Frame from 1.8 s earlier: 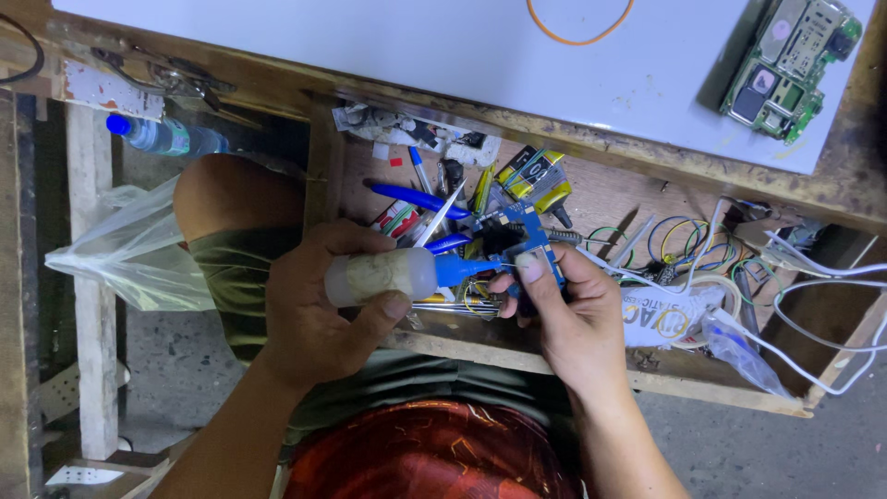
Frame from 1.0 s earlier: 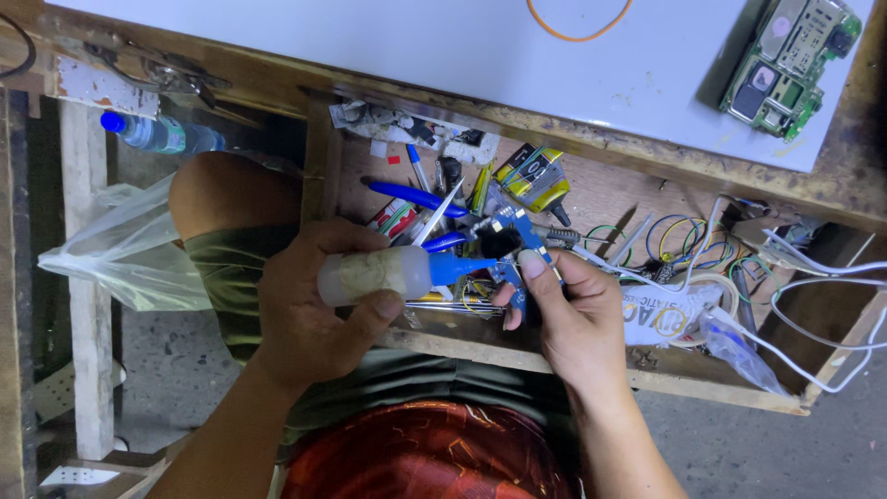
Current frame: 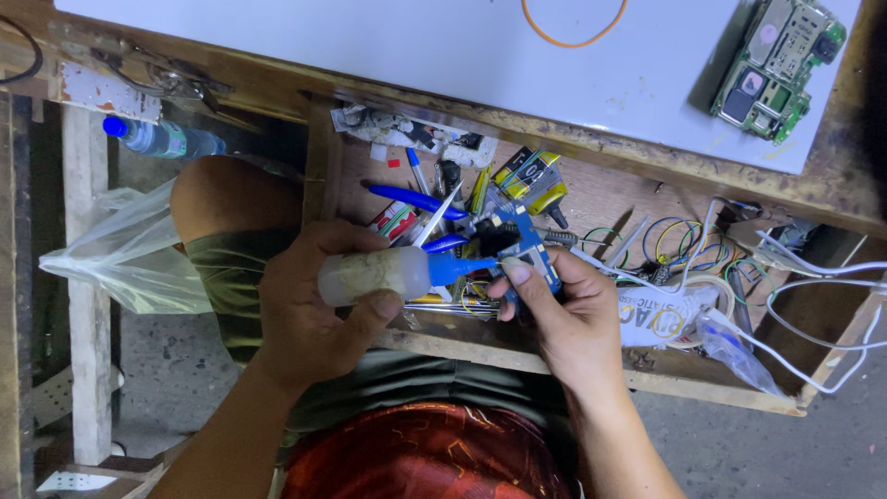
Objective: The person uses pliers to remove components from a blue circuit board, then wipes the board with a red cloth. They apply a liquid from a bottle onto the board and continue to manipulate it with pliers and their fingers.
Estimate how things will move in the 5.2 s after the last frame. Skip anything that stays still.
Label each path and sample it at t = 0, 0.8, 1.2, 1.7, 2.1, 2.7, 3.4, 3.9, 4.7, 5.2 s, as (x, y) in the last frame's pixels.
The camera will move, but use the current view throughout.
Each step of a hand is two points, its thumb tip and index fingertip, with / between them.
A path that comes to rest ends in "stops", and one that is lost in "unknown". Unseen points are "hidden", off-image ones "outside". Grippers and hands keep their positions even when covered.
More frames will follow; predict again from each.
small plastic bottle with blue nozzle: (392, 276) (378, 261) outside hidden hidden hidden hidden hidden hidden hidden
blue circuit board: (527, 252) (523, 244) (520, 241) (521, 245) (512, 250) (505, 261) (506, 245) stops
left hand: (390, 296)/(371, 244) (366, 282)/(372, 229) (80, 67)/outside (0, 30)/outside (334, 214)/(291, 144) (465, 290)/(478, 215) (469, 273)/(454, 204) (463, 261)/(451, 203) (451, 245)/(451, 205) (452, 245)/(452, 206)
right hand: (520, 266)/(506, 273) (512, 280)/(504, 252) (507, 279)/(502, 248) (495, 287)/(505, 256) (485, 297)/(502, 260) (494, 294)/(505, 261) (517, 278)/(543, 225) (521, 277)/(555, 224) stops

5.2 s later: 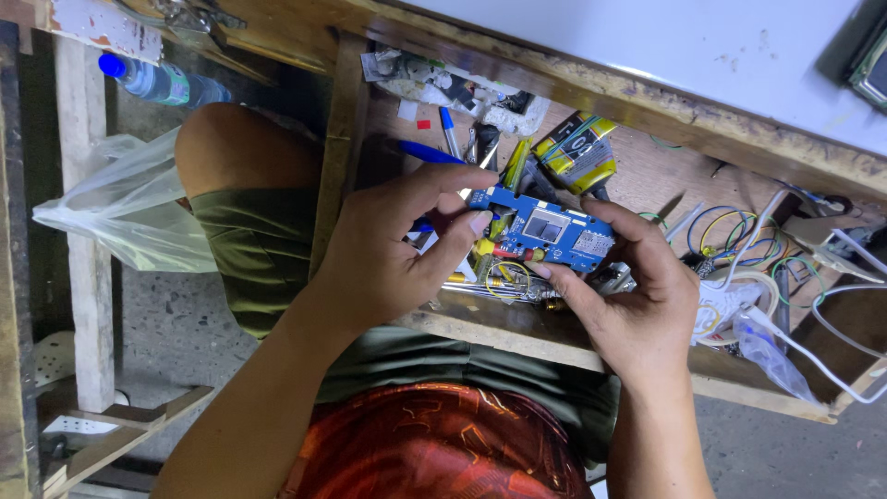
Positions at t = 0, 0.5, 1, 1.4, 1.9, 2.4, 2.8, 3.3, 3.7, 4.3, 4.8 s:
left hand: (481, 224)/(486, 179) (480, 224)/(484, 179) (478, 224)/(483, 178) (479, 224)/(483, 179) (477, 222)/(484, 181) (477, 224)/(485, 179) (478, 224)/(484, 179) (477, 223)/(485, 178) (477, 223)/(485, 178) (482, 257)/(491, 176) (480, 253)/(491, 169)
right hand: (545, 268)/(592, 208) (543, 268)/(588, 208) (542, 268)/(589, 209) (543, 266)/(588, 209) (548, 265)/(590, 211) (549, 263)/(594, 198) (549, 263)/(594, 199) (547, 263)/(594, 200) (547, 264)/(592, 197) (546, 261)/(596, 196) (544, 261)/(599, 192)

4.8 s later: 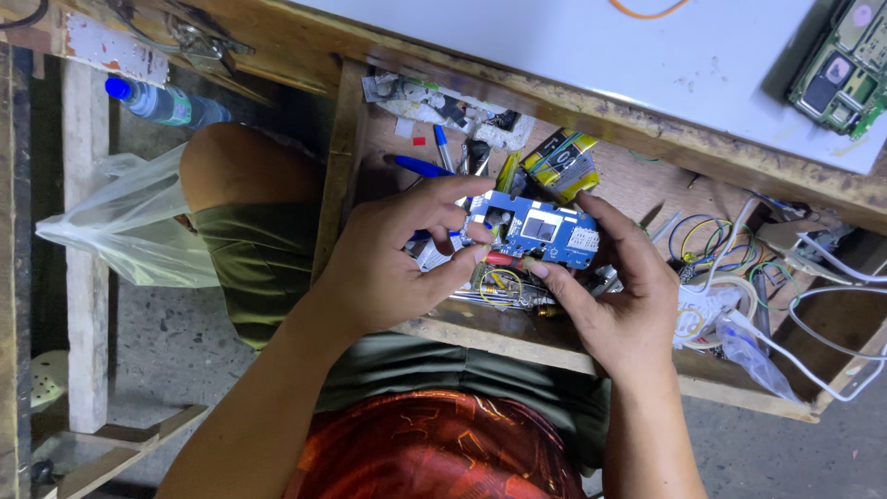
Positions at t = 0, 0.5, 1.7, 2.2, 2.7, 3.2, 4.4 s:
blue circuit board: (535, 229) (534, 226) (525, 248) (526, 247) (530, 249) (533, 247) (537, 238)
left hand: (478, 259)/(487, 180) (478, 256)/(486, 171) (474, 219)/(450, 236) (475, 219)/(453, 236) (474, 217)/(449, 233) (475, 219)/(446, 237) (479, 227)/(445, 243)
right hand: (538, 268)/(587, 202) (537, 268)/(585, 204) (534, 279)/(580, 215) (534, 279)/(580, 214) (539, 279)/(590, 218) (540, 279)/(597, 219) (546, 272)/(609, 209)

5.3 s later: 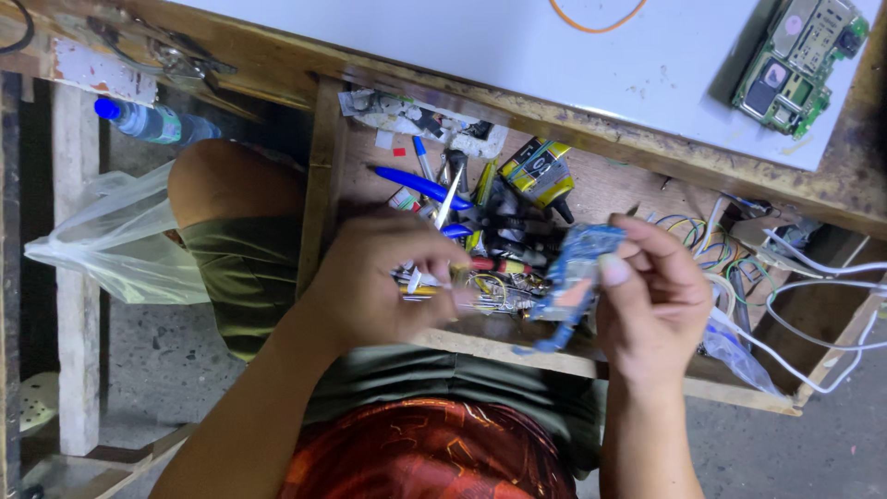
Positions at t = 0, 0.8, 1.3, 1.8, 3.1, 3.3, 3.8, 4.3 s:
blue circuit board: (574, 281) (580, 254) (570, 251) (569, 251) (570, 245) stops
metal tweezers: (441, 301) (441, 301) (441, 301) (443, 297) (461, 305) (455, 309) (447, 268) (415, 250)
flat silver metal tool: (443, 209) (457, 231) (396, 216) stops
left hand: (471, 285)/(462, 265) (471, 315)/(440, 302) (469, 322)/(414, 298) (458, 308)/(423, 292) (470, 332)/(459, 298) (451, 313)/(461, 283) (436, 284)/(446, 267) (406, 258)/(398, 172)
right hand: (608, 267)/(621, 229) (604, 251)/(613, 217) (574, 257)/(592, 213) (573, 257)/(584, 212) (575, 251)/(587, 209) stops

